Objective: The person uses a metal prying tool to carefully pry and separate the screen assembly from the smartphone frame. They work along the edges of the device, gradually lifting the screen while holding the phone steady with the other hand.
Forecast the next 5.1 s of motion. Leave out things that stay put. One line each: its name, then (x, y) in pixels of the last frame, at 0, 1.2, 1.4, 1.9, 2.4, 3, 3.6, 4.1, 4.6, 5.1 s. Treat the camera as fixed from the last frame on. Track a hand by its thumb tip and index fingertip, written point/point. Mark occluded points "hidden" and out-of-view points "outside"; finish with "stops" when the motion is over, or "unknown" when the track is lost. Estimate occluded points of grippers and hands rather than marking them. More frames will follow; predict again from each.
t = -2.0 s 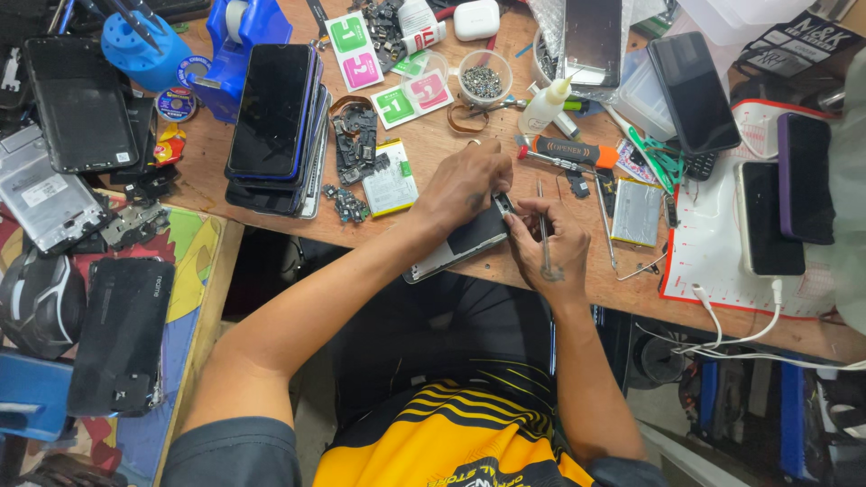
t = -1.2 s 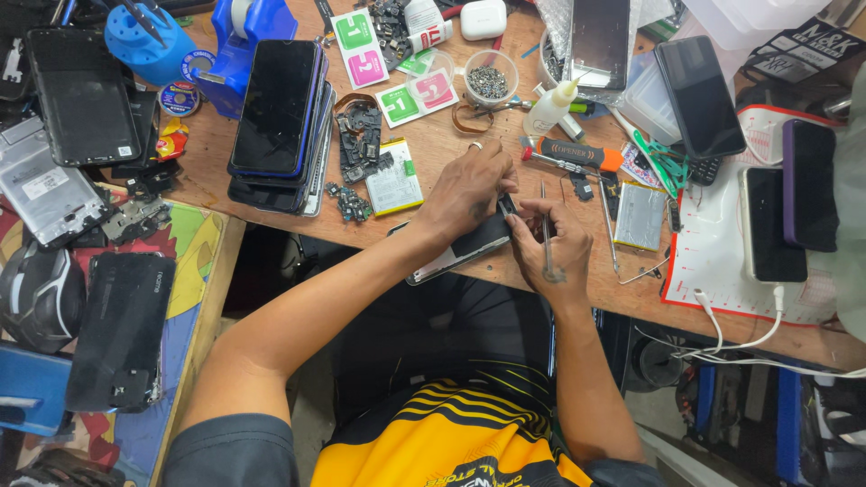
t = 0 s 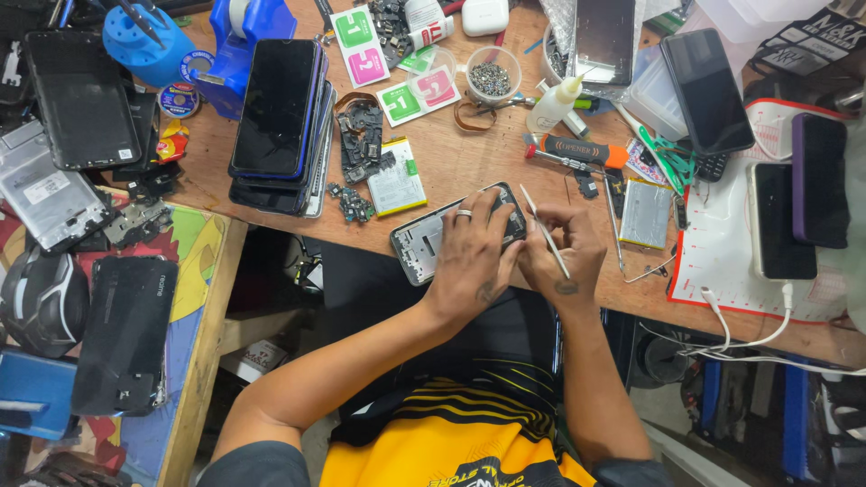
metal tweezers pry tool: (545, 233) (541, 238) (537, 241) (539, 238) (551, 212) (554, 220) (535, 241) stops
right hand: (534, 222)/(540, 213) (525, 217)/(528, 214) (525, 223)/(531, 223) (526, 220)/(529, 221) (529, 205)/(531, 201) (533, 207)/(536, 206) (521, 221)/(529, 221) (523, 228)/(533, 227) (521, 227)/(522, 212) (523, 225)/(530, 224)

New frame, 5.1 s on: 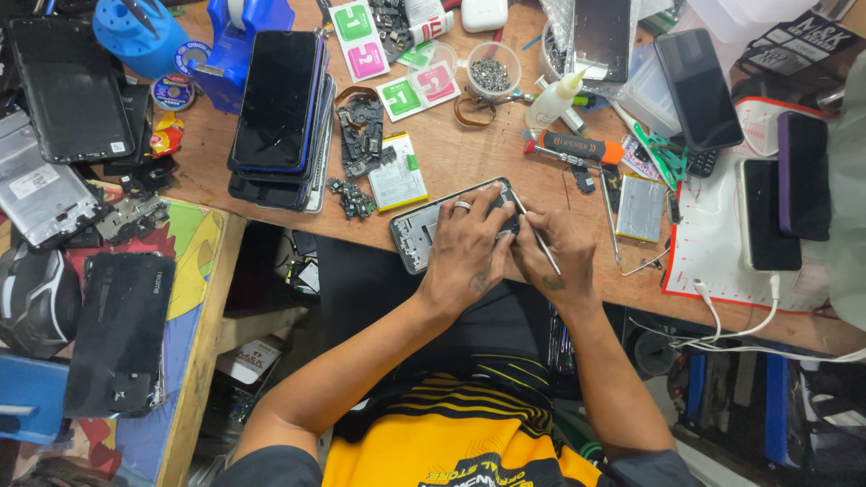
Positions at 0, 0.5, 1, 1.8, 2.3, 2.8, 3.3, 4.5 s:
metal tweezers pry tool: (539, 238) (530, 234) (531, 234) (553, 204) (553, 223) (539, 232) (528, 196) (538, 190)
left hand: (507, 239)/(509, 207) (506, 241)/(509, 208) (500, 224)/(503, 201) stops
right hand: (524, 220)/(531, 218) (518, 216)/(524, 214) (517, 219)/(529, 218) (529, 194)/(532, 194) (531, 207)/(537, 208) (520, 209)/(527, 211) (513, 193)/(517, 188) (520, 189)/(522, 183)

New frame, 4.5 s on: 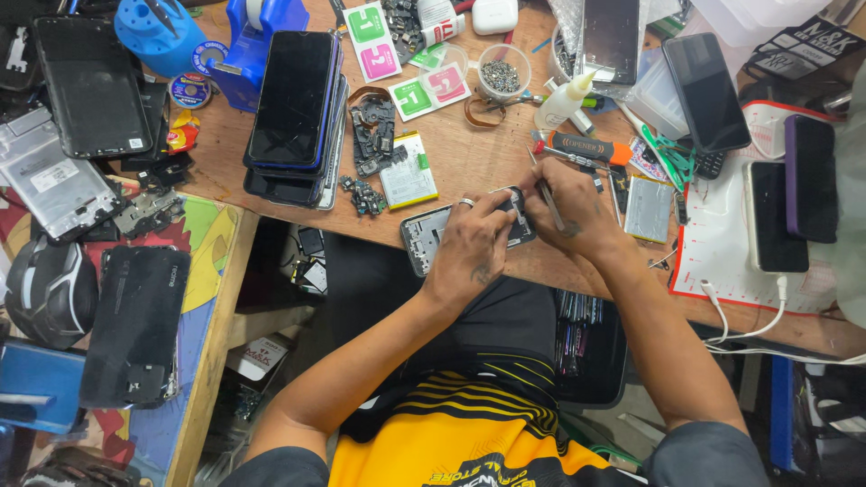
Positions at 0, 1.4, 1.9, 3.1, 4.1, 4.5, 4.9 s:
metal tweezers pry tool: (547, 193) (523, 182) (520, 181) (529, 191) (564, 210) (559, 255) (559, 257)
left hand: (507, 231)/(514, 215) (508, 223)/(505, 220) (505, 226)/(505, 222) (504, 232)/(505, 229) (522, 255)/(520, 225) stops
right hand: (528, 192)/(531, 186) (519, 202)/(523, 192) (516, 199)/(518, 190) (522, 210)/(521, 199) (547, 197)/(545, 183) (541, 229)/(549, 225) (541, 232)/(548, 229)

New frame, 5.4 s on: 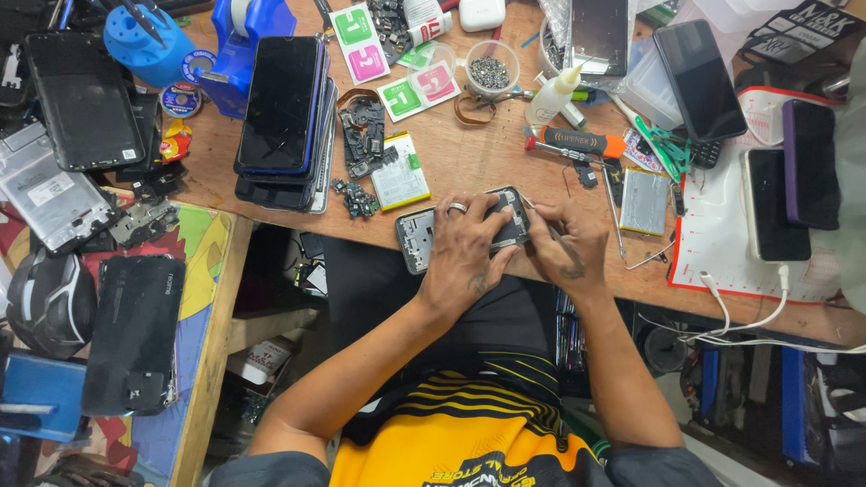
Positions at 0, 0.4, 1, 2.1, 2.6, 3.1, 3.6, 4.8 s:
metal tweezers pry tool: (553, 234) (548, 249) (556, 243) (562, 231) (571, 254) (623, 282) (554, 244) (555, 227)
left hand: (512, 251)/(510, 209) (512, 249)/(509, 212) (513, 248)/(508, 211) (510, 249)/(506, 211) (529, 251)/(523, 239) (519, 312)/(511, 309) (510, 243)/(505, 207) (514, 250)/(508, 208)
right hand: (534, 213)/(538, 208) (531, 227)/(539, 223) (538, 222)/(540, 217) (543, 211)/(546, 209) (571, 252)/(565, 246) (627, 271)/(601, 265) (534, 227)/(540, 216) (531, 208)/(531, 200)

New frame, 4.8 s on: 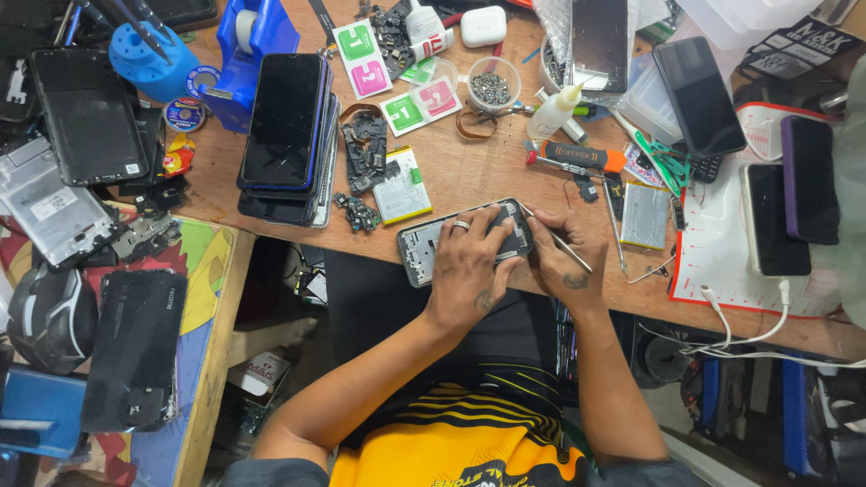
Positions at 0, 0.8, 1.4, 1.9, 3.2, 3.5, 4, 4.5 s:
metal tweezers pry tool: (556, 239) (548, 245) (565, 217) (567, 220) (558, 238) (554, 236) stops
left hand: (516, 262)/(510, 221) (513, 261)/(509, 220) (514, 261)/(508, 223) (518, 263)/(508, 226) (509, 209)/(507, 195) (506, 203)/(505, 195) stops

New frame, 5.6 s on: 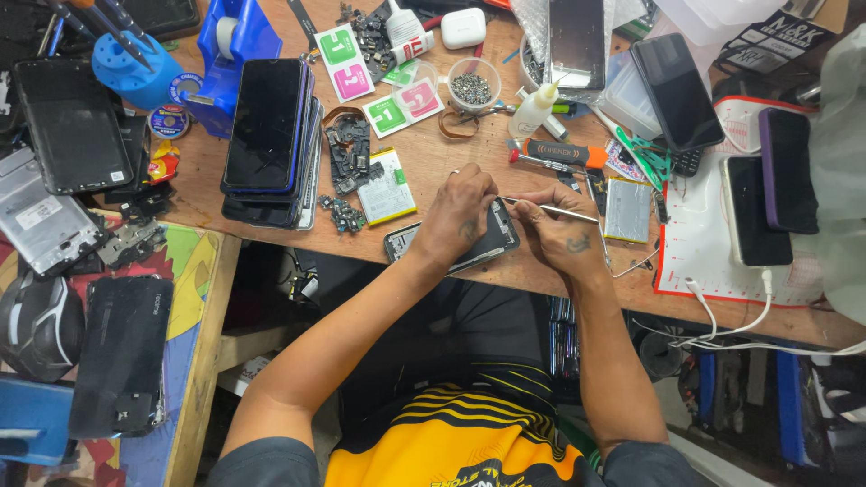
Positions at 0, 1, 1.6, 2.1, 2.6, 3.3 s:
metal tweezers pry tool: (551, 208) (557, 213) (540, 223) (531, 228) stops

